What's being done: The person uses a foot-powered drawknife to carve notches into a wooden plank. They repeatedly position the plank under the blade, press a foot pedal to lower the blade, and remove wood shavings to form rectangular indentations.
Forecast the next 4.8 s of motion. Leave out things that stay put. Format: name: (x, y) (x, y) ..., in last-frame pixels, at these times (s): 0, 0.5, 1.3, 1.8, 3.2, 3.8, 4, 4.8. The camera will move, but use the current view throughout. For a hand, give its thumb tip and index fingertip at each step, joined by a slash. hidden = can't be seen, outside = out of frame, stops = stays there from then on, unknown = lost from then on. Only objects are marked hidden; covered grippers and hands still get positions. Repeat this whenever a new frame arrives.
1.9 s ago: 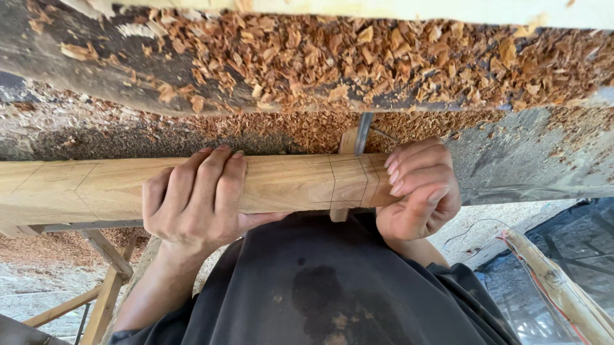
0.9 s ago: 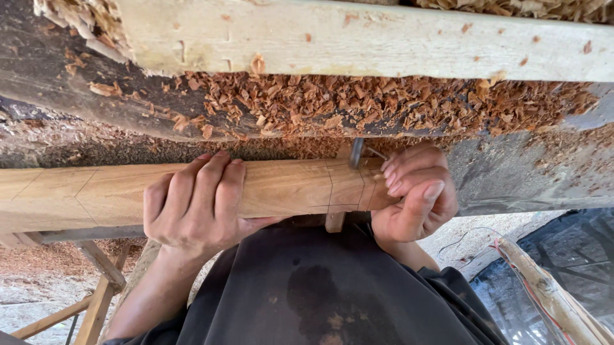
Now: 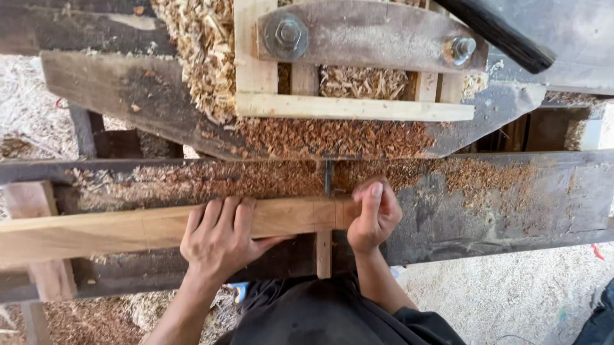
long wooden plank with pencil marks: (173, 228) (167, 227) (201, 218) (212, 226) (221, 214) (216, 223) (209, 224) (209, 220)
left hand: (291, 233)/(243, 201) (292, 231)/(242, 200) (290, 228)/(244, 200) (289, 238)/(253, 211) (287, 227)/(252, 201) (289, 233)/(249, 205) (284, 230)/(246, 208) (291, 223)/(249, 201)
right hand: (379, 186)/(363, 200) (379, 183)/(361, 196) (383, 189)/(364, 203) (386, 210)/(367, 222) (388, 196)/(371, 210) (377, 203)/(362, 216) (377, 196)/(362, 208) (382, 191)/(367, 204)

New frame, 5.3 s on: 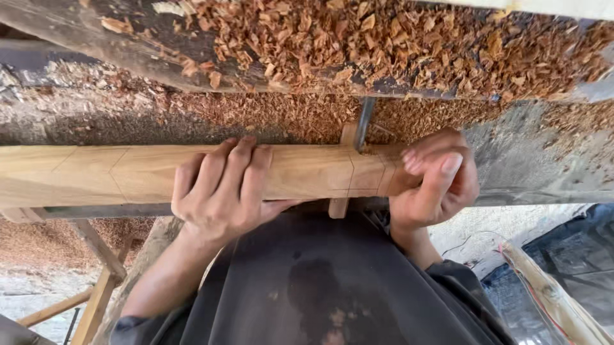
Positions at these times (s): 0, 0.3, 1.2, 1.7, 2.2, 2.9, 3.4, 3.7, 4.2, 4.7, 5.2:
long wooden plank with pencil marks: (197, 173) (201, 172) (201, 167) (196, 163) (201, 178) (201, 174) (208, 173) (210, 170) (204, 169) (188, 172) (204, 173)
left hand: (307, 190)/(259, 141) (305, 186)/(258, 144) (307, 179)/(259, 139) (304, 167)/(250, 127) (315, 185)/(264, 142) (307, 186)/(263, 146) (311, 182)/(265, 144) (310, 181)/(262, 142) (312, 174)/(259, 136) (302, 171)/(249, 122) (307, 179)/(259, 137)
right hand: (450, 162)/(417, 171) (460, 158)/(422, 166) (465, 151)/(427, 160) (470, 136)/(432, 144) (460, 151)/(428, 159) (467, 151)/(434, 160) (474, 147)/(438, 158) (479, 146)/(444, 153) (484, 126)/(447, 136) (455, 131)/(427, 144) (462, 138)/(430, 146)

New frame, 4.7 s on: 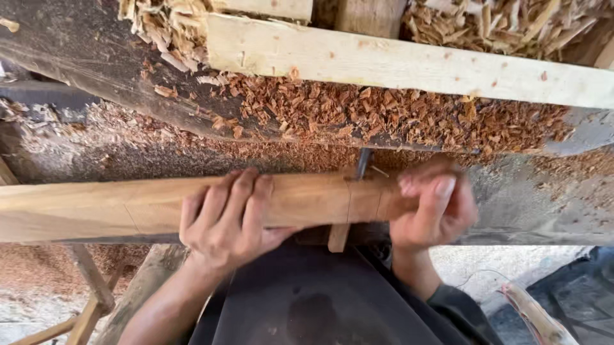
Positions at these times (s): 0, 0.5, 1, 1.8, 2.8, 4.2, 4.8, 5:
long wooden plank with pencil marks: (201, 205) (216, 206) (208, 203) (206, 195) (234, 209) (285, 206) (285, 202) (286, 199)
left hand: (306, 208)/(260, 162) (309, 215)/(267, 174) (310, 210)/(263, 167) (293, 208)/(249, 170) (219, 236)/(147, 185) (259, 204)/(237, 179) (256, 217)/(234, 180) (245, 196)/(234, 175)
right hand: (445, 178)/(420, 188) (452, 184)/(424, 189) (457, 171)/(425, 181) (446, 179)/(423, 183) (531, 219)/(499, 222) (397, 215)/(420, 194) (403, 202)/(421, 189) (396, 207)/(425, 183)

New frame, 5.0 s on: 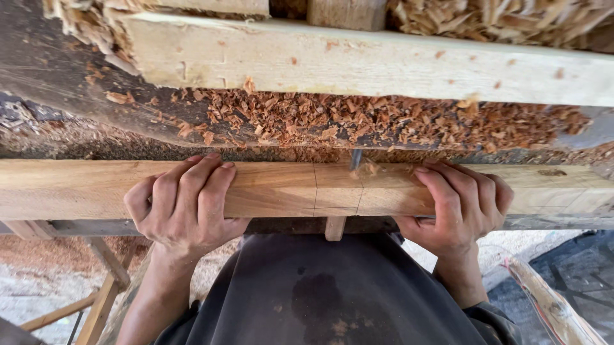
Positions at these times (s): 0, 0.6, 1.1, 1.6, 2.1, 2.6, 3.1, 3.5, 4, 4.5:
long wooden plank with pencil marks: (278, 190) (254, 168) (261, 190) (279, 197) (290, 195) (269, 182) (238, 167) (249, 188) (283, 186) (291, 190)
left hand: (235, 187)/(223, 166) (259, 173)/(220, 144) (247, 194)/(229, 168) (241, 194)/(233, 173) (262, 205)/(236, 170) (252, 172)/(229, 152) (266, 181)/(227, 144) (266, 197)/(230, 168) (255, 184)/(238, 159) (270, 190)/(242, 166)
right hand: (392, 197)/(423, 172) (395, 176)/(430, 147) (389, 191)/(421, 169) (389, 210)/(421, 180) (395, 207)/(426, 180) (396, 190)/(424, 164) (388, 175)/(435, 139) (403, 178)/(427, 144) (409, 193)/(429, 174) (411, 195)/(427, 176)

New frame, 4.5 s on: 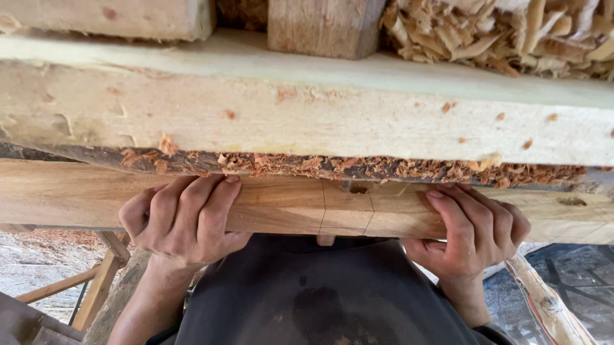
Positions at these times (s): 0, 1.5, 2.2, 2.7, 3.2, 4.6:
left hand: (260, 204)/(229, 178) (250, 204)/(237, 186) (253, 212)/(240, 184) (254, 199)/(237, 180) (248, 197)/(235, 178) (260, 207)/(249, 182)
right hand: (414, 215)/(434, 195) (422, 209)/(452, 176) (425, 208)/(450, 191) (427, 211)/(449, 189) (446, 205)/(460, 187) (440, 210)/(460, 187)

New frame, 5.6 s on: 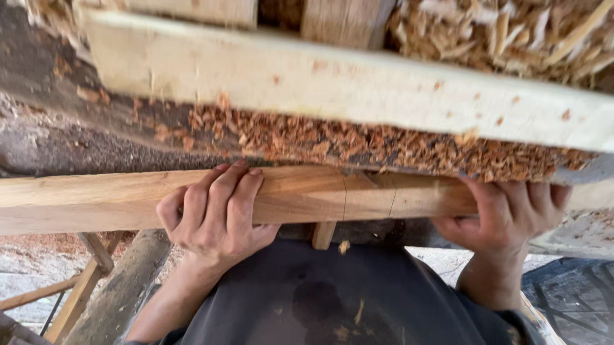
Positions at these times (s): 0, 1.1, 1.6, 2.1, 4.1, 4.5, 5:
long wooden plank with pencil marks: (293, 195) (287, 191) (246, 180) (258, 172) (378, 210) (430, 227) (428, 217)
left hand: (261, 186)/(252, 166) (250, 179)/(251, 159) (229, 175)/(206, 154) (271, 184)/(243, 155) (222, 211)/(173, 209) (276, 213)/(261, 200) (270, 208)/(273, 192)
right hand: (440, 195)/(463, 170) (406, 213)/(444, 195) (383, 201)/(418, 175) (399, 197)/(449, 174) (456, 225)/(512, 212) (384, 219)/(423, 194) (404, 217)/(429, 200)

